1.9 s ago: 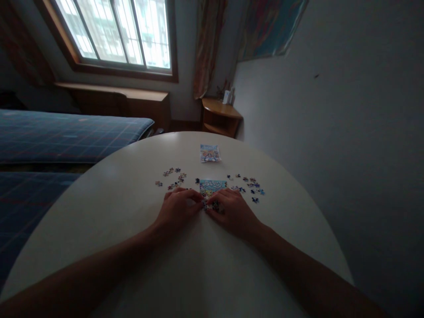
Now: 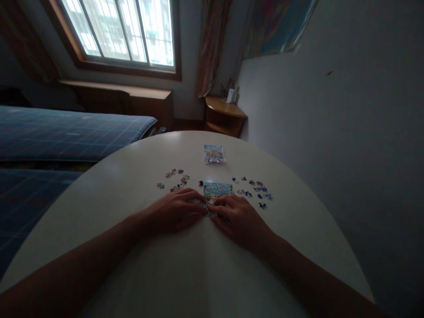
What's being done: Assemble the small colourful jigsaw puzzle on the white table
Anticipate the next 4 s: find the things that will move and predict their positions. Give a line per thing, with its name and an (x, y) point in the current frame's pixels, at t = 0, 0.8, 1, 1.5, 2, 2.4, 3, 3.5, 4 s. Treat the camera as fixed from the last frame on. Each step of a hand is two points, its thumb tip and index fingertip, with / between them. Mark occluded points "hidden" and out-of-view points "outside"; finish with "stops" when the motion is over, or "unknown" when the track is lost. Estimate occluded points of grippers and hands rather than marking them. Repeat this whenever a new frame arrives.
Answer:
left hand: (198, 215)/(208, 216) (198, 222)/(210, 223) (199, 220)/(210, 221) (197, 218)/(209, 217) (196, 217)/(209, 217) (195, 217)/(206, 217) (197, 207)/(207, 205) (194, 201)/(204, 199) (199, 211)/(206, 203)
right hand: (214, 217)/(207, 210) (218, 214)/(210, 210) (220, 213)/(210, 210) (217, 211)/(213, 206) (214, 209)/(213, 206) (216, 217)/(214, 208) stops

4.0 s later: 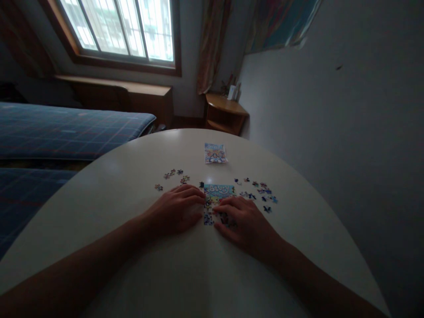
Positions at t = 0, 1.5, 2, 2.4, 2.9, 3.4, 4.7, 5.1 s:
left hand: (200, 214)/(207, 206) (201, 222)/(205, 214) (205, 219)/(210, 213) (205, 218)/(210, 214) (205, 224)/(207, 226) (205, 226)/(208, 227) (204, 225)/(208, 221) (182, 187)/(185, 185)
right hand: (218, 223)/(213, 211) (218, 224)/(214, 212) (217, 223)/(213, 211) (217, 224)/(213, 211) (218, 223)/(213, 210) (221, 220)/(213, 210) (228, 226)/(224, 219) (228, 225)/(219, 211)

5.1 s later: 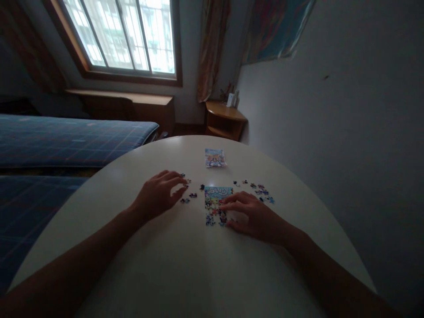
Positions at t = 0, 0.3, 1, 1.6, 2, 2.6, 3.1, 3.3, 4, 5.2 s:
small pinkish jigsaw piece: (175, 193) (175, 193) (175, 193) (174, 192) (173, 192) (204, 205) (210, 205) (211, 204) (210, 208) (210, 210)
left hand: (185, 189)/(187, 187) (174, 177)/(175, 177) (152, 172)/(153, 166) (175, 190)/(177, 188) (174, 192)/(174, 193) (203, 201)/(201, 203) (212, 203)/(207, 204) (209, 203)/(209, 206) (204, 206)/(206, 206) (202, 213)/(208, 213)
right hand: (228, 224)/(219, 211) (226, 222)/(216, 212) (240, 192)/(235, 183) (241, 192)/(237, 184) (240, 193)/(236, 184) (241, 189)/(239, 179) (213, 211)/(212, 206) (213, 211)/(212, 205) (212, 222)/(212, 206) (212, 225)/(210, 211)

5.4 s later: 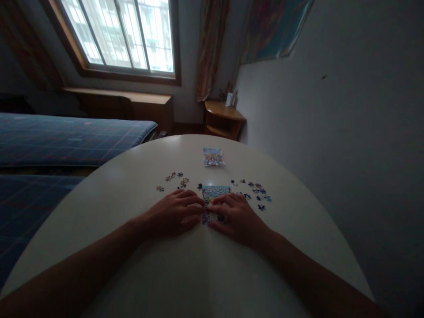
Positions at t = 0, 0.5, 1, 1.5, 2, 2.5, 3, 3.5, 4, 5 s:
small pink and green jigsaw piece: (231, 221) (231, 221) (231, 221) (231, 221) (231, 221) (232, 222) (235, 207) stops
left hand: (198, 218)/(207, 215) (199, 220)/(208, 214) (200, 220)/(208, 214) (199, 222)/(212, 214) (199, 221)/(210, 214) (207, 248)/(225, 225) (205, 251)/(224, 225) (206, 244)/(223, 221) (188, 196)/(190, 195) (172, 177)/(175, 169)
right hand: (210, 224)/(207, 210) (215, 224)/(210, 213) (224, 219)/(216, 211) (229, 222)/(228, 213) (234, 224)/(232, 218) (237, 223)/(235, 222) (239, 207)/(237, 208) (248, 191)/(246, 192) (249, 187)/(248, 188) (247, 187)/(246, 180)

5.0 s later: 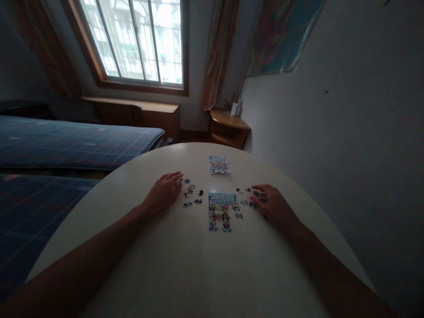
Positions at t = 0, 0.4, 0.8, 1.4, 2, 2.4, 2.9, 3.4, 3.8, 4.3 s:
small purple patterned jigsaw piece: (187, 181) (186, 184) (185, 188) (183, 193) (220, 214) (222, 215) (238, 215) (235, 209) stops
left hand: (179, 183)/(182, 175) (184, 189)/(190, 184) (183, 190)/(187, 187) (182, 193)/(181, 192) (217, 213)/(213, 215) (218, 217)/(218, 217) (215, 238)/(229, 226) stops
right hand: (252, 195)/(250, 189) (252, 196)/(252, 187) (252, 196)/(252, 187) (252, 196)/(251, 187) (223, 216)/(220, 213) (224, 219)/(223, 218) (241, 217)/(241, 218) (239, 210)/(238, 209) (239, 211)/(235, 208) (240, 215)/(239, 213)

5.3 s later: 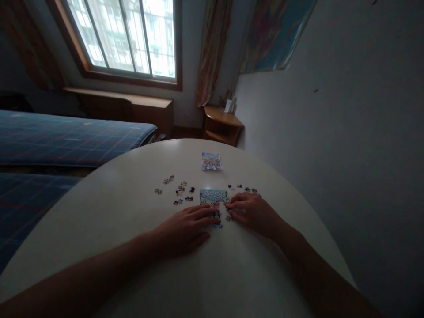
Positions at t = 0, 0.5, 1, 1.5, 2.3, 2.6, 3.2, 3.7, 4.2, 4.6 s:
small tan patterned jigsaw piece: (158, 191) (158, 191) (160, 191) (162, 192) (176, 191) (211, 216) (211, 216) (211, 217) (221, 204) (223, 205)
left hand: (207, 234)/(221, 222) (207, 232)/(220, 220) (159, 191)/(156, 188) (155, 192)/(154, 192) (173, 194)/(174, 195) (205, 217)/(206, 218) (209, 216)/(206, 218) (209, 218)/(205, 221) (210, 225)/(216, 213) (207, 230)/(218, 220)
right hand: (231, 212)/(226, 210) (230, 211)/(225, 209) (231, 209)/(226, 209) (231, 209)/(225, 208) (230, 208)/(226, 207) (216, 219)/(215, 215) (214, 218)/(215, 220) (215, 221)/(216, 222) (224, 204)/(225, 207) (224, 205)/(226, 210)

